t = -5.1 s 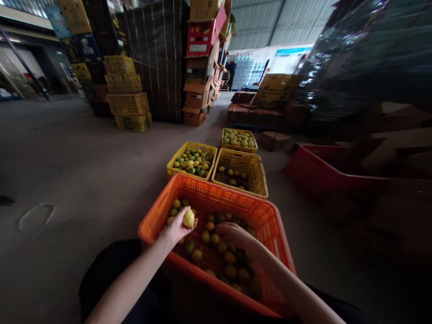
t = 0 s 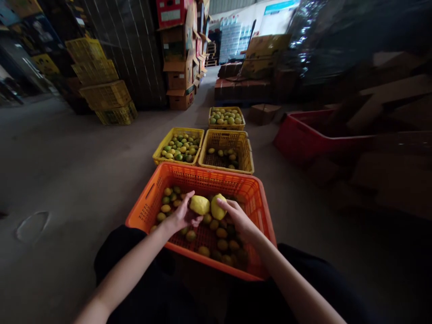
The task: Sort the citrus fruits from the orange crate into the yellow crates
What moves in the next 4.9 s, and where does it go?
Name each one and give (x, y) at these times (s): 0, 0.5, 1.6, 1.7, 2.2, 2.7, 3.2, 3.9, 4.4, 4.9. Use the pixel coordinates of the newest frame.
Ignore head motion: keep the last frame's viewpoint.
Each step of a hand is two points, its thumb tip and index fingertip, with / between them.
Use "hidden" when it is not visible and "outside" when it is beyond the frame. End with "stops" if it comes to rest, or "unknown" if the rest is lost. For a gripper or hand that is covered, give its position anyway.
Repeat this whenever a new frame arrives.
small yellow lemon: (218, 206) (209, 209) (215, 197) (215, 197) (216, 196) (217, 199) (216, 200) (216, 196) (216, 198) (216, 203)
large yellow lemon: (199, 205) (190, 196) (192, 196) (194, 195) (199, 194) (200, 195) (199, 197) (200, 196) (200, 201) (200, 204)
left hand: (194, 192)/(203, 212) (189, 190)/(194, 195) (197, 201)/(190, 191) (198, 201)/(193, 190) (199, 197)/(199, 189) (198, 196)/(198, 190) (196, 192)/(201, 197) (204, 206)/(200, 190) (203, 213)/(200, 194) (198, 200)/(200, 199)
right hand: (215, 201)/(215, 211) (211, 202)/(207, 211) (217, 199)/(215, 193) (217, 200)/(215, 193) (220, 200)/(216, 190) (220, 200)/(216, 191) (220, 199)/(216, 194) (216, 205)/(219, 192) (219, 207)/(219, 193) (218, 207)/(218, 199)

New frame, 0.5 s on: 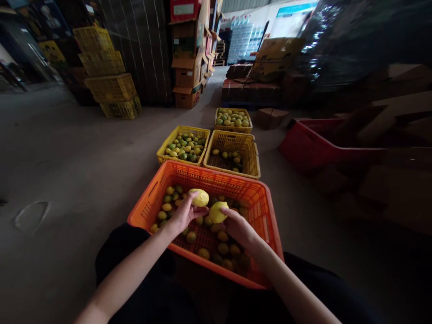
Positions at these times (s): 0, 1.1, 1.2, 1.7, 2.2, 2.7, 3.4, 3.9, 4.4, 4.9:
small yellow lemon: (218, 212) (226, 201) (226, 201) (227, 200) (227, 203) (226, 204) (226, 200) (227, 202) (226, 207) (224, 209)
large yellow lemon: (198, 198) (201, 198) (203, 197) (209, 196) (209, 198) (209, 200) (210, 199) (210, 204) stops
left hand: (198, 192)/(203, 197) (208, 204)/(199, 192) (209, 204)/(202, 192) (210, 200)/(208, 191) (208, 198)/(208, 192) (205, 194)/(209, 200) (214, 209)/(210, 192) (213, 217)/(210, 196) (208, 203)/(209, 202) (207, 199)/(211, 202)
right hand: (221, 206)/(215, 215) (229, 203)/(225, 196) (229, 204)/(225, 196) (232, 205)/(227, 194) (231, 205)/(227, 195) (231, 203)/(226, 198) (227, 209)/(229, 196) (230, 212)/(231, 197) (229, 212)/(229, 203) (226, 207)/(220, 201)

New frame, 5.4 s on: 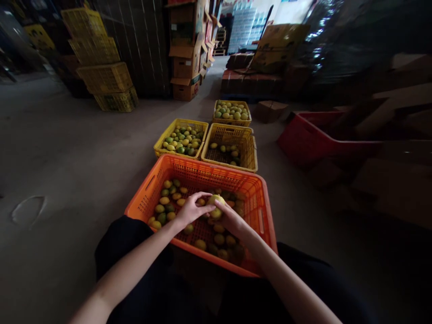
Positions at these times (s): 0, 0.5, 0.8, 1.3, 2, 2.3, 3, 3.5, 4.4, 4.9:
small yellow lemon: (215, 212) (215, 203) (213, 203) (210, 196) (209, 193) (211, 196) (206, 199) (205, 201) (199, 198) (194, 195)
large yellow lemon: (217, 201) (232, 206) (231, 206) (229, 201) (227, 193) (228, 196) (221, 206) (220, 208) (225, 210) (228, 210)
left hand: (216, 204)/(213, 195) (220, 215)/(217, 203) (219, 218)/(217, 197) (217, 210)/(212, 189) (215, 204)/(209, 187) (212, 205)/(212, 191) (206, 188)/(209, 197) (205, 191)/(208, 199) (199, 189)/(207, 196) (194, 185)/(198, 189)
right hand: (214, 200)/(210, 197) (239, 198)/(222, 197) (243, 197)/(222, 196) (235, 193)/(222, 191) (221, 203)/(231, 188) (223, 205)/(231, 189) (221, 194)/(215, 201) (220, 197)/(214, 211) (222, 196)/(220, 201) (228, 197)/(224, 201)

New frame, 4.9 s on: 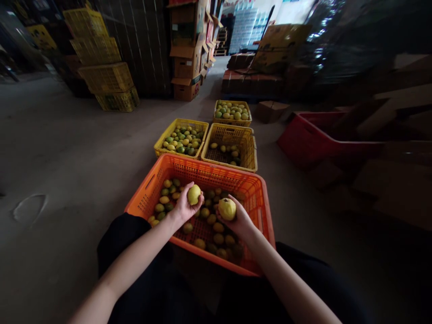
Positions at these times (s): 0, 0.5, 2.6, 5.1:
left hand: (194, 184)/(197, 188) (192, 184)/(197, 186) (190, 187)/(193, 188) (186, 187)/(187, 190)

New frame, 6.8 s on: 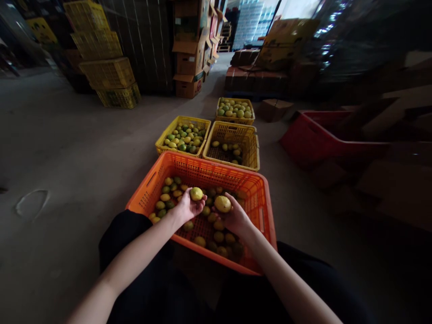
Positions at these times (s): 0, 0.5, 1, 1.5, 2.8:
small yellow lemon: (196, 193) (202, 198) (206, 200) hidden (206, 193)
large yellow lemon: (223, 203) (223, 203) (221, 204) (222, 202) (224, 195)
left hand: (194, 189)/(202, 193) (197, 192)/(208, 199) (198, 190)/(212, 202) unknown
right hand: (224, 195)/(217, 202) (224, 195)/(217, 202) (223, 194)/(217, 203) (223, 193)/(217, 202) (220, 201)/(230, 185)

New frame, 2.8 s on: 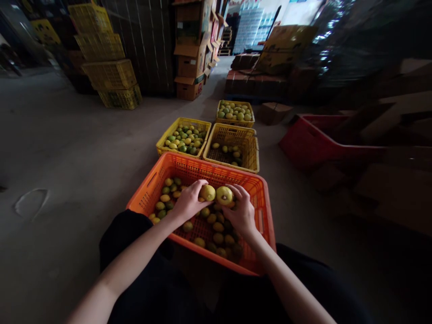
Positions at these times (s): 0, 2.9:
large yellow lemon: (224, 195) (245, 158)
left hand: (212, 201)/(210, 186) (195, 213)/(191, 207)
right hand: (221, 202)/(230, 186) (253, 173)/(252, 173)

